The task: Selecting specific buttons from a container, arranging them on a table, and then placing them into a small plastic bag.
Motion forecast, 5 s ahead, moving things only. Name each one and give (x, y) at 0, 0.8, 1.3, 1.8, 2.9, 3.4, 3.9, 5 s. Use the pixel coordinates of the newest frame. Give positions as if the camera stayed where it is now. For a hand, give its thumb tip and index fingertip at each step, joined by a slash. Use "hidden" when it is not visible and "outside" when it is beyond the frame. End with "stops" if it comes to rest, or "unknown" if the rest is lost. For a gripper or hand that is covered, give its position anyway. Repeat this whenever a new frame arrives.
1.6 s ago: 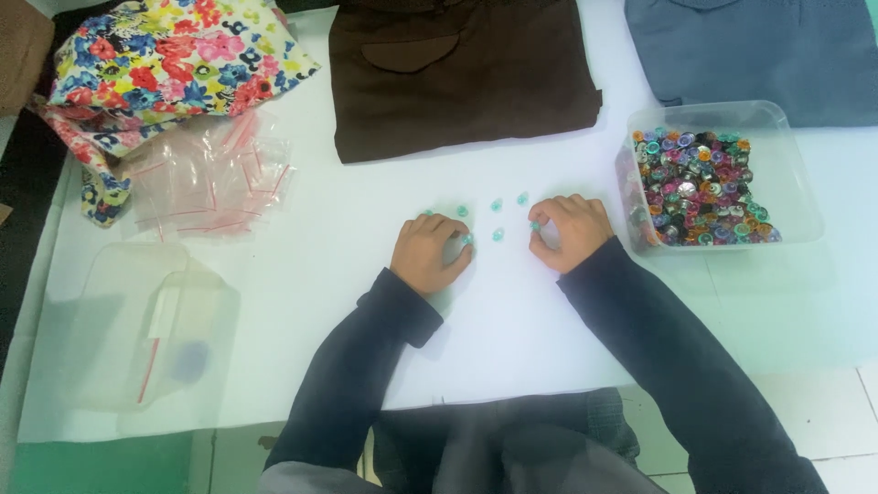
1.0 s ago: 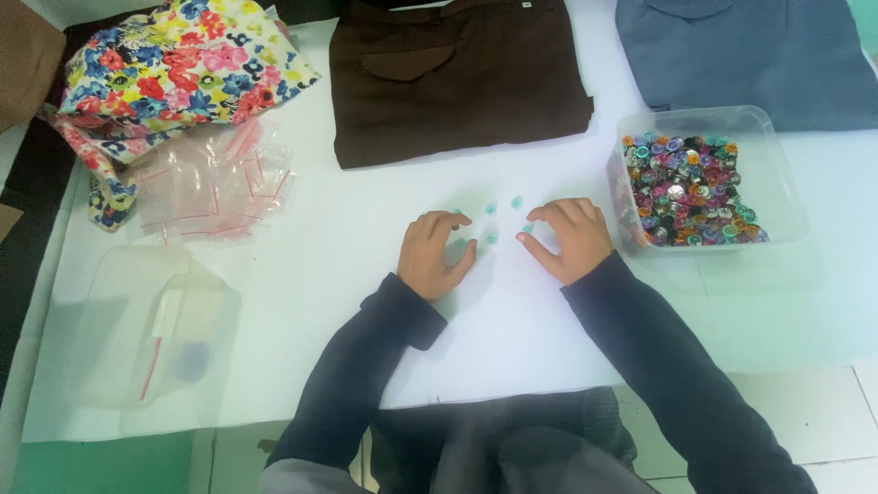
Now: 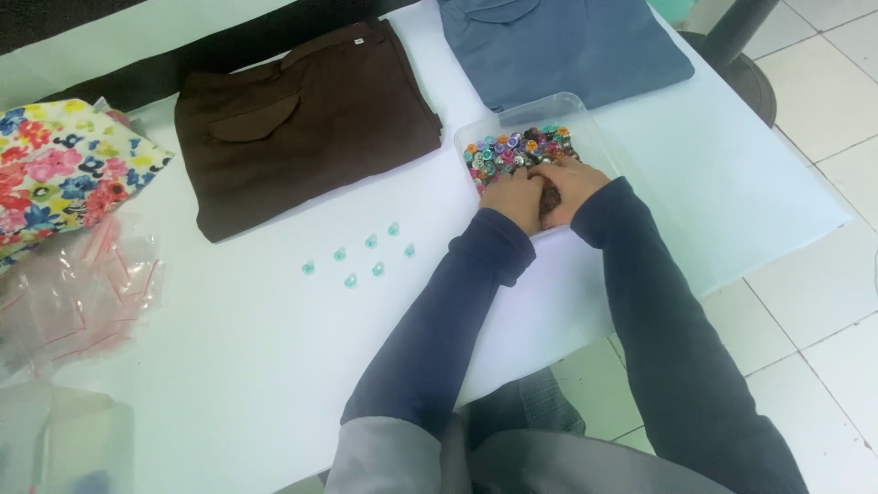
translucent teal button: hidden (551, 166) (551, 166) hidden hidden (306, 292) stops
left hand: (531, 214)/(538, 186) (533, 178)/(531, 165) (540, 190)/(539, 158) (547, 188)/(548, 167) (387, 261)/(384, 253) (317, 295)/(312, 285) (326, 296)/(323, 287) (326, 298)/(319, 289)
right hand: (537, 226)/(529, 174) (547, 177)/(537, 163) (541, 175)/(534, 157) (544, 164)/(530, 180) (395, 252)/(387, 235) (348, 295)/(347, 275) (356, 284)/(355, 273) (384, 274)/(387, 262)

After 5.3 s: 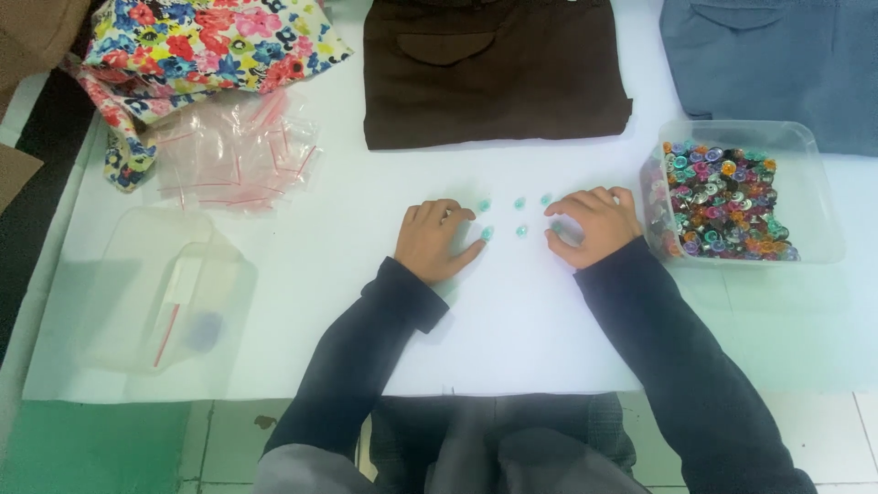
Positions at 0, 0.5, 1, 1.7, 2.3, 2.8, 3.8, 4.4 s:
small clear zip bag: hidden hidden hidden hidden hidden hidden (267, 187) (360, 231)
left hand: (478, 243)/(469, 220) (482, 240)/(478, 228) (481, 258)/(474, 227) (361, 255)/(344, 238) (278, 191)/(255, 165) (288, 187)/(285, 177) (275, 191)/(277, 193) (370, 227)/(371, 239)
right hand: (546, 232)/(551, 219) (551, 232)/(553, 224) (515, 262)/(513, 251) (387, 281)/(374, 269) (294, 188)/(276, 156) (298, 169)/(299, 166) (295, 168)/(268, 168) (380, 213)/(353, 213)

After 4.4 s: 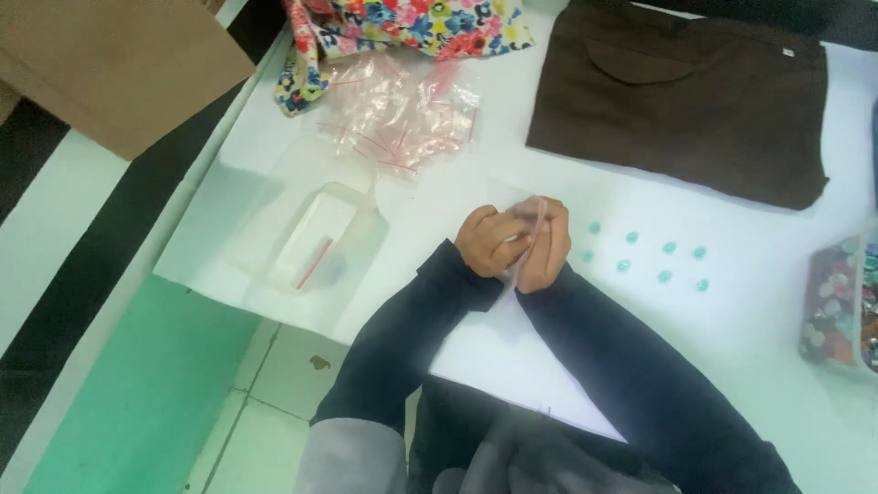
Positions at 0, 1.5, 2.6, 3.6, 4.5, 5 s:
small clear zip bag: (521, 231) (646, 251) (649, 246) (656, 240) (636, 217) (572, 161)
left hand: (534, 231)/(526, 241) (663, 258)/(686, 232) (670, 261)/(681, 223) (669, 243)/(690, 232) (660, 224)/(671, 210) (591, 173)/(571, 135)
right hand: (551, 221)/(522, 211) (671, 248)/(677, 251) (676, 248)/(685, 249) (684, 250)/(679, 254) (671, 264)/(680, 239) (588, 295)/(584, 252)

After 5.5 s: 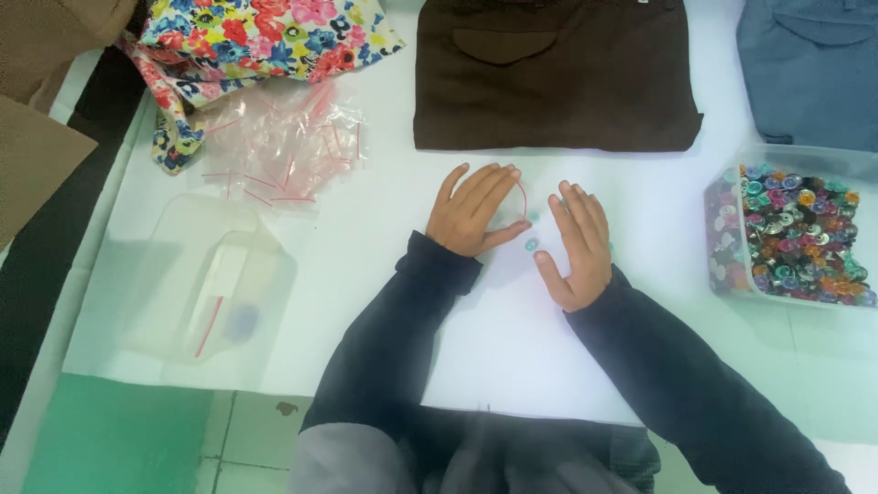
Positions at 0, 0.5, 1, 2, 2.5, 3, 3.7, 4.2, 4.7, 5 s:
small clear zip bag: (505, 203) (463, 171) (451, 165) (518, 219) (488, 189) (522, 226) (502, 200) (496, 199) (527, 239) (527, 241)
translucent teal button: (531, 244) (531, 244) hidden hidden hidden (553, 229) hidden hidden hidden hidden
left hand: (533, 222)/(519, 174) (487, 174)/(462, 144) (472, 168)/(448, 137) (542, 233)/(535, 191) (515, 197)/(490, 156) (544, 237)/(543, 200) (524, 209)/(509, 170) (520, 206)/(497, 166) (552, 256)/(549, 213) (553, 255)/(547, 215)
right hand: (535, 250)/(550, 199) (508, 258)/(511, 208) (503, 257)/(497, 241) (554, 232)/(547, 218) (526, 248)/(524, 241) (561, 231)/(559, 230) (540, 229)/(542, 205) (532, 241)/(517, 234) (550, 232)/(551, 234) (554, 235)/(550, 237)

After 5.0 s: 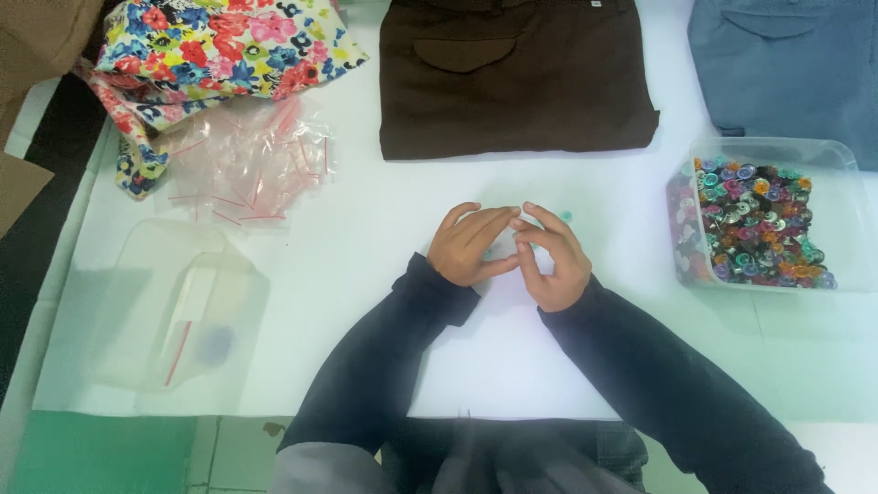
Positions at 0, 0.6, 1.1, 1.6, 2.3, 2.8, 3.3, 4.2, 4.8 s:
small clear zip bag: (499, 242) (476, 199) (477, 201) (478, 205) (498, 223) (502, 227) (427, 190) (507, 238) (501, 240)
translucent teal button: hidden hidden hidden hidden (543, 249) hidden hidden (538, 215) hidden
left hand: (526, 254)/(517, 216) (499, 211)/(477, 173) (500, 212)/(477, 173) (503, 215)/(480, 174) (521, 237)/(512, 195) (522, 238)/(512, 201) (444, 185)/(409, 150) (527, 248)/(522, 209) (526, 246)/(519, 207)
right hand: (523, 234)/(519, 236) (522, 226)/(532, 190) (533, 240)/(511, 221) (544, 236)/(540, 218) (551, 207)/(545, 201) (540, 223)/(527, 210) (528, 238)/(519, 235) (534, 215)/(538, 209) (515, 235)/(517, 225)

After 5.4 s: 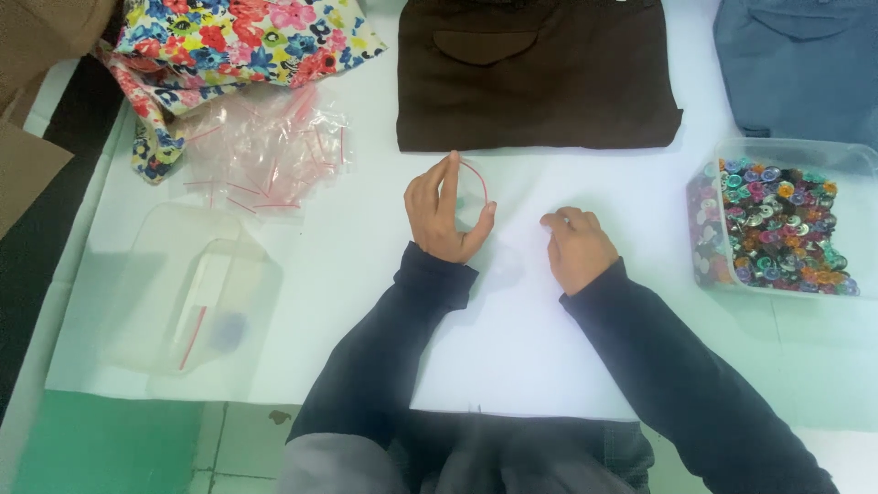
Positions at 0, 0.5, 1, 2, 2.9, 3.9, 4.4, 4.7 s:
small clear zip bag: (468, 196) (476, 199) (512, 223) (481, 197) (520, 242) (475, 193) (521, 219) (521, 216)
left hand: (495, 202)/(460, 157) (502, 205)/(470, 160) (534, 235)/(525, 191) (504, 204)/(479, 158) (544, 244)/(546, 207) (499, 197)/(461, 155) (531, 226)/(492, 185) (509, 204)/(498, 190)
right hand: (558, 238)/(547, 228) (570, 223)/(560, 205) (554, 211)/(566, 198) (565, 240)/(561, 221) (532, 231)/(533, 229) (618, 186)/(588, 170) (537, 229)/(532, 223) (551, 213)/(527, 222)

